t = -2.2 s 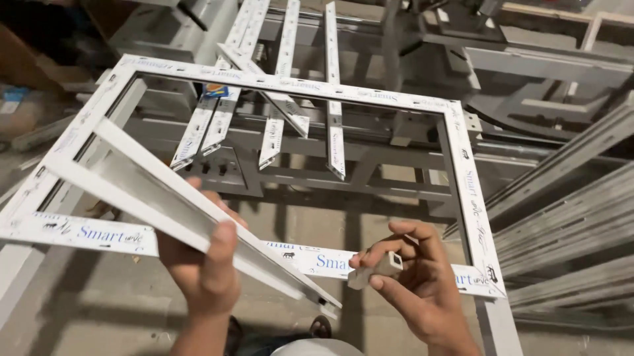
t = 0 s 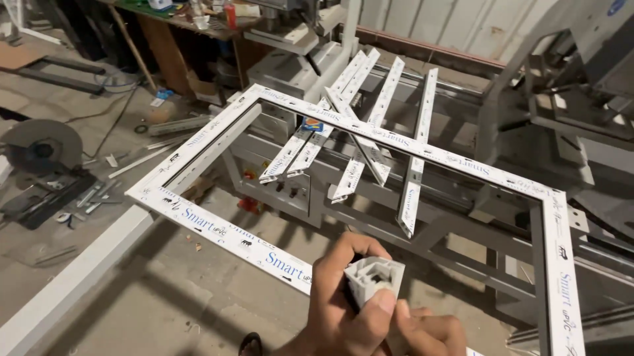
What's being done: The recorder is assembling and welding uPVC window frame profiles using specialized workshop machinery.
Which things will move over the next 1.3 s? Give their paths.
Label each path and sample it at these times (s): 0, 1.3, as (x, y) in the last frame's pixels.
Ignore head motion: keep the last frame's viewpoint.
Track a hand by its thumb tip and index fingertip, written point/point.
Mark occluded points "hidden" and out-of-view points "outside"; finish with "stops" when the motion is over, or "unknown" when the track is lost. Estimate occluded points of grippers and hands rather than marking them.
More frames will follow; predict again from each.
left hand: (388, 295)/(381, 264) (373, 288)/(366, 258)

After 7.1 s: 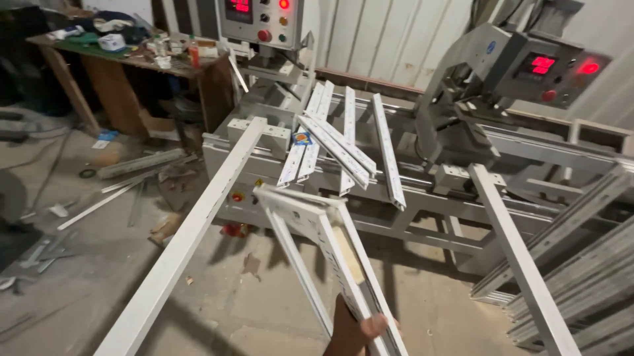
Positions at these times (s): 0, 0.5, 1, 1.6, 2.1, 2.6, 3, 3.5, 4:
welded white uPVC window frame: (322, 272) (371, 276) (334, 312) (286, 294) (319, 292) (308, 295) (309, 312) (306, 312) (311, 282)
cream corner welding block: (347, 255) (435, 321) (409, 348) outside outside outside outside outside outside
left hand: (383, 315)/(378, 295) (425, 324)/(415, 282) (359, 306)/(375, 300) (371, 310)/(379, 318) (408, 339)/(405, 338) (395, 346)/(388, 338) outside outside/(384, 353) outside/(386, 322)

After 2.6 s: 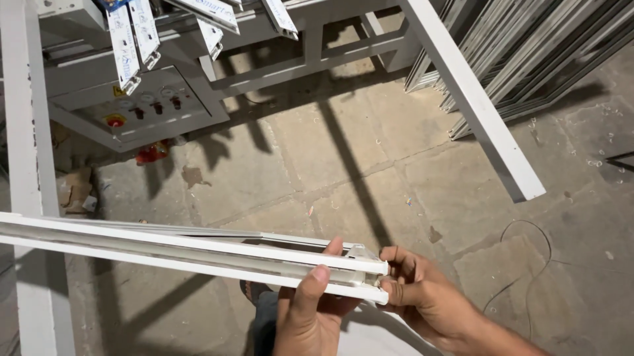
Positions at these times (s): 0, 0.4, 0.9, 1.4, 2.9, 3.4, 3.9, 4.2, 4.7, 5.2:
welded white uPVC window frame: (198, 255) (210, 272) (207, 273) (190, 241) (581, 268) (471, 250) (482, 252) (482, 259) (330, 256) (236, 282)
cream corner welding block: (377, 282) (385, 319) (387, 309) (403, 272) hidden hidden hidden hidden hidden hidden
cream corner welding block: hidden hidden hidden hidden outside (500, 223) (407, 207) (345, 200) (193, 247) hidden
left hand: (318, 268)/(317, 240) (325, 303)/(331, 267) (319, 300)/(316, 260) (340, 286)/(308, 227) unknown
right hand: (378, 283)/(373, 260) (383, 319)/(388, 290) (396, 300)/(394, 294) (413, 256)/(410, 253) (588, 275)/(560, 263) (495, 238)/(500, 228) (380, 229)/(383, 216) (358, 303)/(355, 264) (283, 276)/(309, 244) (167, 316)/(177, 274)

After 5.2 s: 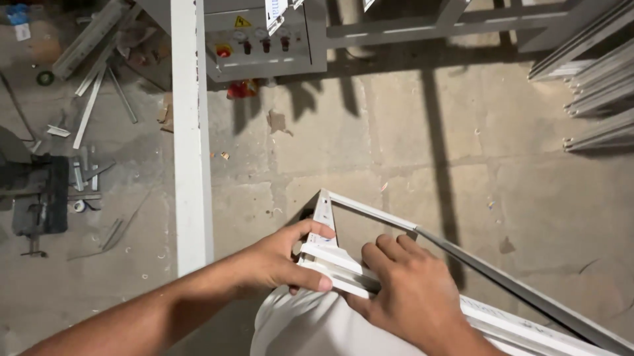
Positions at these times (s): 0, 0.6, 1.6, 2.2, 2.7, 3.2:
welded white uPVC window frame: (436, 292) (412, 262) (368, 238) (334, 232) (334, 232) hidden
cream corner welding block: hidden hidden hidden (375, 222) (215, 110) (193, 117)
cream corner welding block: hidden hidden (197, 140) (183, 169) hidden hidden
left hand: (326, 284)/(333, 239) (312, 261)/(318, 219) (208, 148)/(196, 143) (278, 171)/(277, 162) (220, 124)/(209, 112) (206, 120)/(183, 111)
right hand: (351, 296)/(366, 260) (344, 274)/(364, 252) (353, 265)/(372, 237) (376, 189)/(370, 175) (386, 231)/(397, 197) unknown

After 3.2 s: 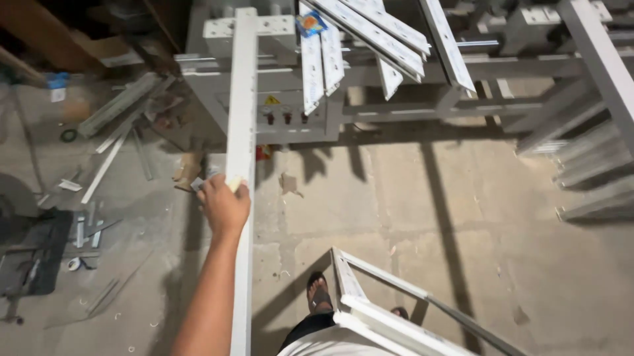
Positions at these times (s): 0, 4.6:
left hand: (245, 187)/(225, 179) outside

